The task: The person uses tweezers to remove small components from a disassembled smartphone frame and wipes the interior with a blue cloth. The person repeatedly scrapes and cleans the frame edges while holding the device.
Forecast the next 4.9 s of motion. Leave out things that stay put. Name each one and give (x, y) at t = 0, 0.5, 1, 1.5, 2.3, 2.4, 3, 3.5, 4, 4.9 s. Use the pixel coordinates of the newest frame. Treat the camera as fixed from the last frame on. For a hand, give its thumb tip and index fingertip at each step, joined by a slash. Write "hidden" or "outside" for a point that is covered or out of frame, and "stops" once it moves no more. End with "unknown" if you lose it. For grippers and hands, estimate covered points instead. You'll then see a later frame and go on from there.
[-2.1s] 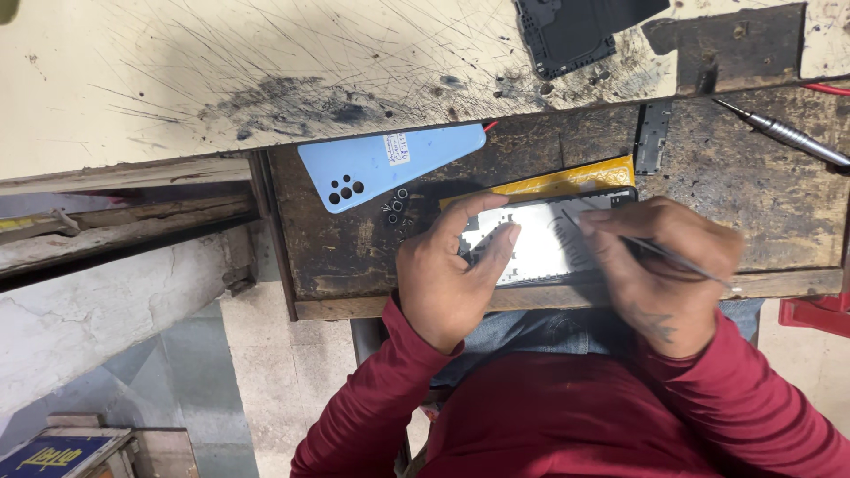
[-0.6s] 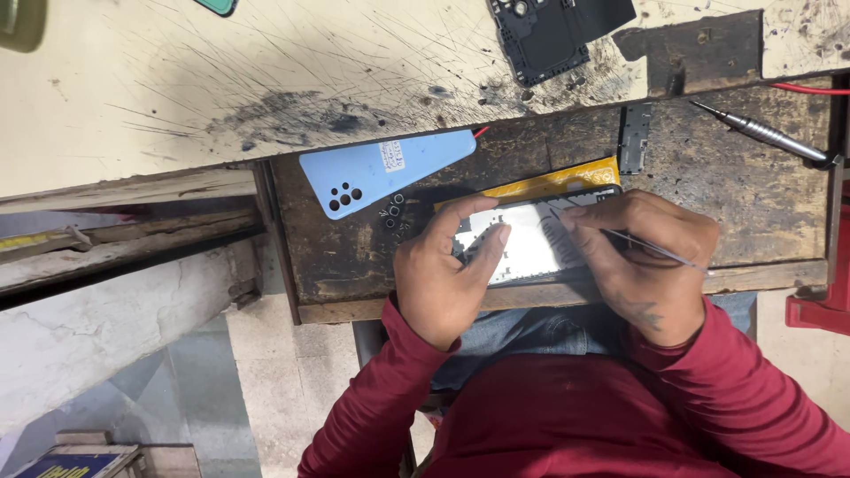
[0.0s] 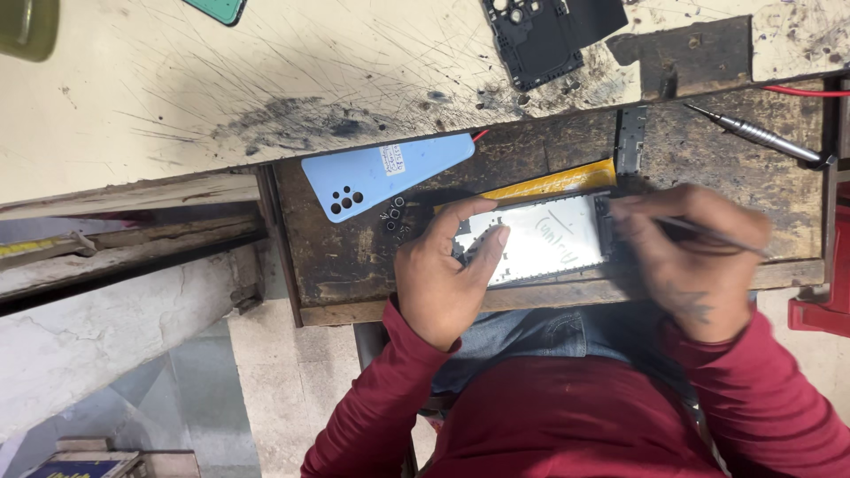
metal tweezers: (688, 227) (687, 226) (704, 221) (704, 218) (696, 238) (699, 255) (698, 285) (705, 282) (704, 300) (708, 301)
right hand: (615, 205)/(624, 211) (614, 205)/(617, 205) (626, 198)/(633, 203) (631, 198)/(640, 205) (637, 212)/(648, 220) (641, 230)/(651, 235) (644, 261)/(653, 266) (649, 256)/(660, 258) (642, 270)/(660, 274) (644, 272)/(661, 276)

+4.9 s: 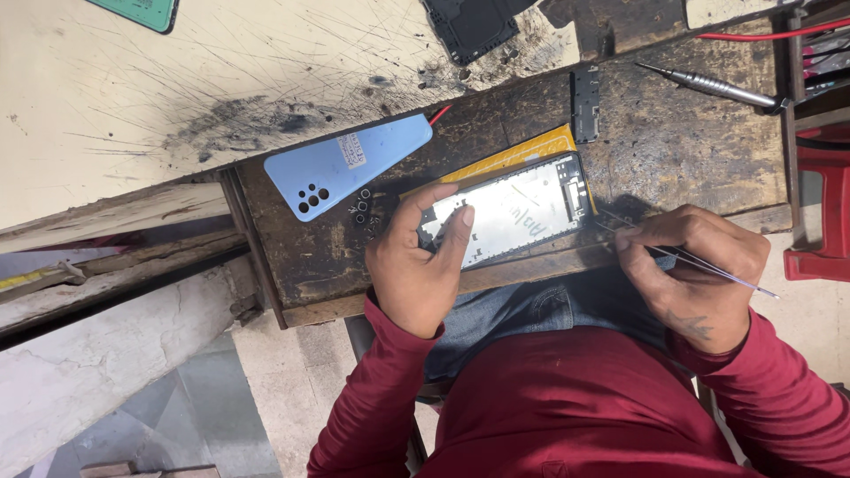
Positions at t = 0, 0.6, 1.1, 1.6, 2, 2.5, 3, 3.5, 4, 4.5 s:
metal tweezers: (688, 259) (682, 258) (713, 246) (703, 229) (703, 222) (655, 217) (658, 213) (662, 207) (668, 203) (649, 211)
right hand: (623, 238)/(640, 239) (621, 235)/(633, 243) (638, 232)/(659, 234) (631, 230)/(648, 230) (633, 226)/(650, 223) (613, 230)/(622, 227) (614, 230)/(625, 226) (616, 225)/(626, 223) (622, 219)/(631, 217) (595, 231)/(601, 226)

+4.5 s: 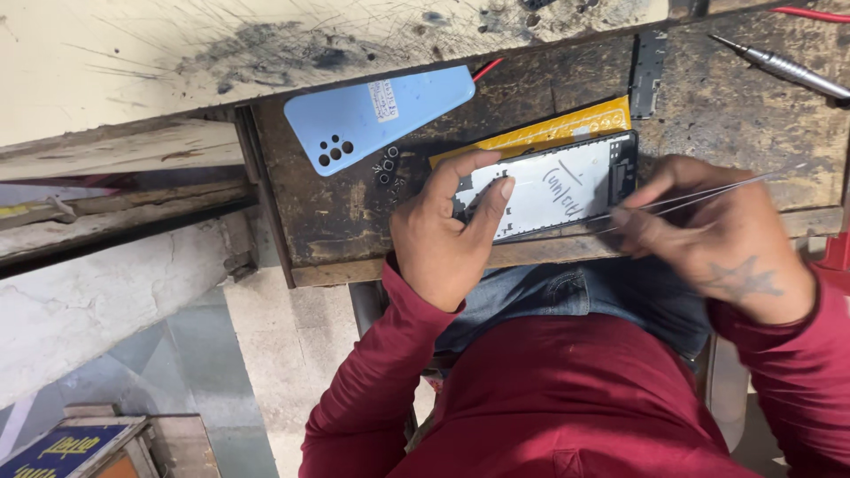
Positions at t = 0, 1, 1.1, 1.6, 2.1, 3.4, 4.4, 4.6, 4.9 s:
black and silver smartphone frame: (545, 187) (550, 186) (549, 187) (548, 185) (535, 185) (574, 218) (551, 209) (551, 202) (557, 202)
metal tweezers: (677, 202) (629, 211) (587, 215) (577, 217) (790, 133) (731, 145) stops
left hand: (509, 183)/(488, 156) (515, 179)/(492, 159) (516, 180)/(491, 159) (511, 180)/(493, 154) (498, 181)/(482, 154) (515, 259)/(507, 258) (512, 227)/(474, 184) (517, 208)/(491, 174) (516, 204)/(492, 154)
right hand: (619, 217)/(625, 213) (559, 234)/(568, 228) (534, 243)/(546, 236) (518, 242)/(529, 235) (723, 167)/(752, 147) (593, 219)/(585, 192) (598, 221)/(588, 211) (602, 226)/(591, 206) (596, 219)/(584, 219)

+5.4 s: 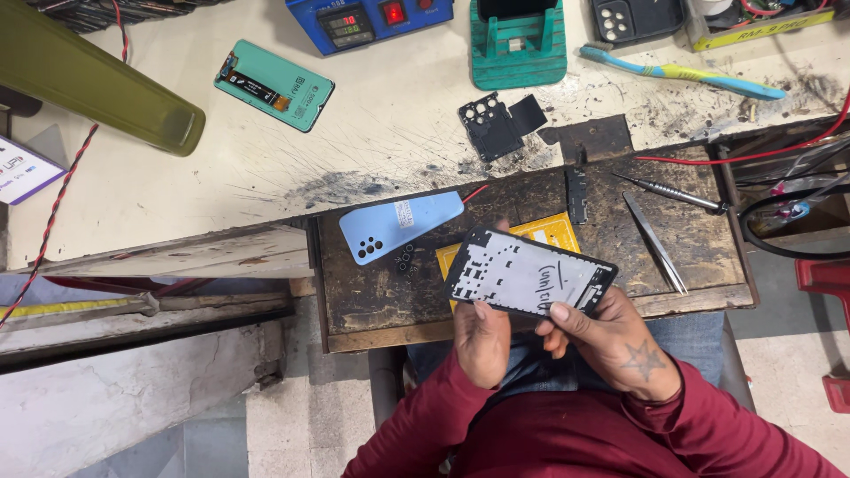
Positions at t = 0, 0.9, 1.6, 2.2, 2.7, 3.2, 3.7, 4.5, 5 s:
black and silver smartphone frame: (530, 276) (541, 272) (521, 278) (553, 277) (548, 280) (557, 287) (558, 271) (515, 177) (487, 191)
left hand: (478, 313)/(490, 255) (501, 312)/(520, 278) (465, 311)/(545, 246) (480, 271)/(565, 246) (474, 275)/(541, 238) (485, 285)/(536, 240) (485, 271)/(536, 226) (460, 186)/(513, 143) (426, 207)/(476, 163)
right hand: (561, 307)/(551, 311) (567, 310)/(555, 309) (540, 349)/(533, 353) (517, 351)/(520, 268) (508, 342)/(514, 257) (529, 323)/(528, 251) (534, 308)/(525, 243) (511, 244)/(497, 194) (490, 261)/(473, 223)

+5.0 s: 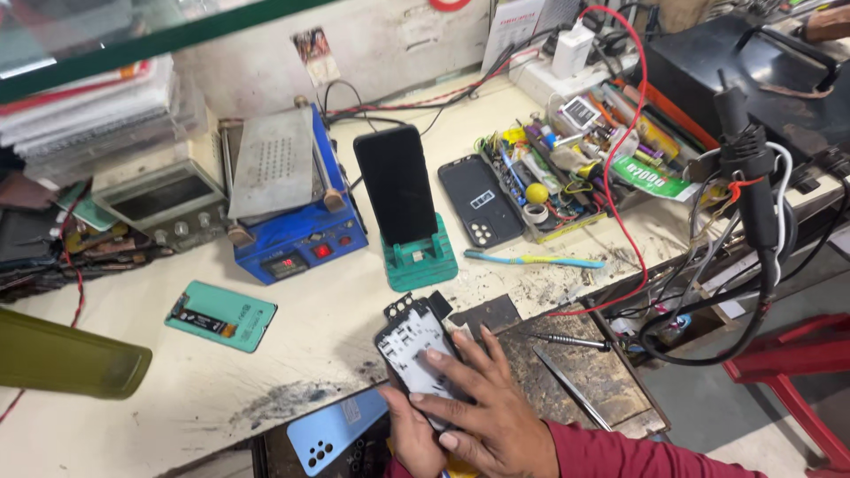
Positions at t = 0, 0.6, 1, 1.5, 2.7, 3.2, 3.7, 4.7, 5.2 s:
black and silver smartphone frame: (429, 364) (422, 353) (417, 346) (417, 339) (420, 346) (430, 348) stops
metal tweezers: (572, 390) (572, 390) (572, 390) (572, 390) (572, 390) (589, 375) (624, 398) (551, 427) (557, 418)
left hand: (374, 393)/(414, 340) (364, 383)/(422, 318) (363, 361)/(427, 310) (366, 354)/(424, 304) (366, 364)/(437, 323) (381, 369)/(443, 325) (387, 368)/(439, 324) (392, 373)/(430, 322) (392, 369)/(426, 316)
right hand: (443, 439)/(420, 403) (450, 446)/(427, 407) (474, 455)/(450, 428) (503, 407)/(489, 390) (520, 422)/(524, 412) (612, 389)/(623, 380) (593, 400)/(603, 396) (537, 410)/(541, 414) (541, 407)/(553, 414)

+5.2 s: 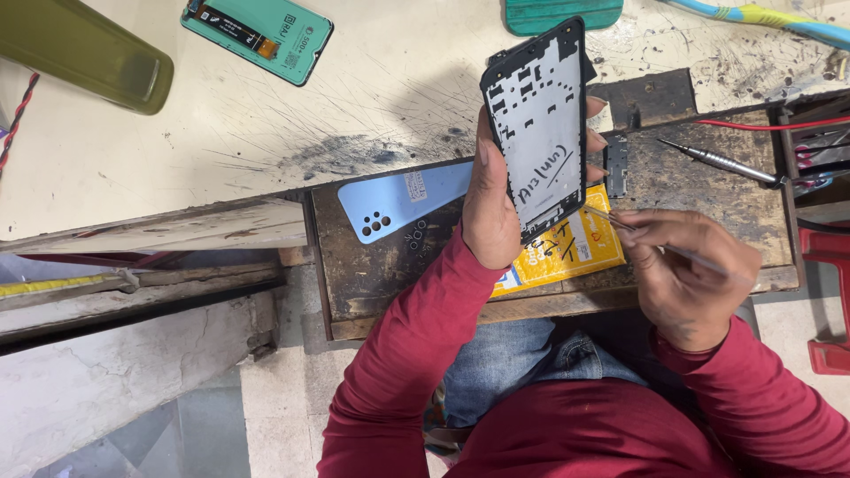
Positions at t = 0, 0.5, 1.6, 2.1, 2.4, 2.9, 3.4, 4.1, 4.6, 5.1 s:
black and silver smartphone frame: (538, 131) (536, 129) (534, 128) (546, 130) (554, 133) (566, 142) (571, 150) (574, 153) stops
metal tweezers: (668, 246) (704, 230) (743, 244) (736, 229) (702, 210) (678, 149) (647, 137) (633, 143) (643, 147) (646, 144)
left hand: (477, 145)/(533, 86) (474, 144)/(535, 93) (466, 134)/(557, 98) (473, 128)/(566, 103) (467, 126)/(567, 108) (490, 130)/(564, 114) (507, 134)/(552, 94) (512, 138)/(548, 99) (516, 139)/(553, 105) (518, 138)/(555, 105)
right hand: (628, 230)/(642, 240) (660, 244)/(674, 235) (693, 243)/(668, 208) (700, 233)/(691, 196) (631, 214)/(660, 196) (608, 117)/(641, 98) (591, 103)/(619, 92) (571, 115)/(597, 104) (578, 121)/(604, 106) (601, 107)/(623, 109)

